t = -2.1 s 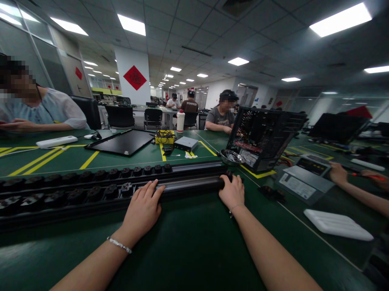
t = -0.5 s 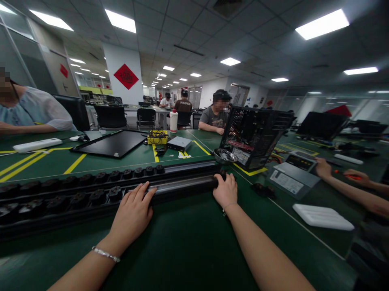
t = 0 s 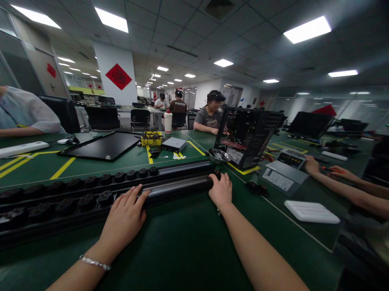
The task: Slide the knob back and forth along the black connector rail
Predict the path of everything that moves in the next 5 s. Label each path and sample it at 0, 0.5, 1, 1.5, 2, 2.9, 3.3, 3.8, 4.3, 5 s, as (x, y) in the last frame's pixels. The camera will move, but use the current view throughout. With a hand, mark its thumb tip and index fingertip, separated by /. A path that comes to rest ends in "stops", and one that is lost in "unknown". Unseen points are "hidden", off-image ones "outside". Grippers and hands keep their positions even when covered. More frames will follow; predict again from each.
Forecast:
black round knob: (218, 175) (218, 175) (218, 175) (219, 174) (220, 173) (222, 175) (223, 174) stops
right hand: (215, 188)/(210, 177) (216, 187)/(210, 177) (215, 187)/(211, 177) (215, 187)/(211, 177) (217, 186)/(213, 176) (221, 186)/(214, 176) stops

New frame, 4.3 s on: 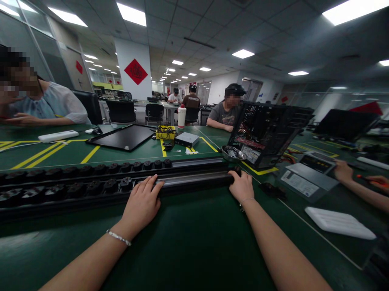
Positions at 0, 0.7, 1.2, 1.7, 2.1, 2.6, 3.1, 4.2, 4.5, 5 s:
black round knob: (238, 171) (239, 172) (239, 171) (240, 171) (241, 171) (242, 171) (243, 171) (254, 177) (258, 181) (261, 182)
right hand: (234, 182)/(229, 173) (235, 183)/(230, 173) (235, 183)/(230, 173) (236, 183)/(231, 173) (235, 183)/(231, 173) (236, 183)/(232, 173) (237, 184)/(233, 173) (243, 183)/(245, 175) (245, 182)/(249, 178) (248, 182)/(252, 178)

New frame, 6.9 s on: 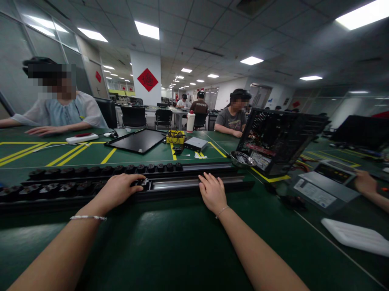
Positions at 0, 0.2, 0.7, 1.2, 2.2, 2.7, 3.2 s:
left hand: (141, 186)/(143, 178) (142, 186)/(143, 178) (141, 186)/(144, 178) (142, 186)/(144, 178) (143, 187)/(145, 180) (143, 187)/(145, 179) (143, 187)/(140, 186)

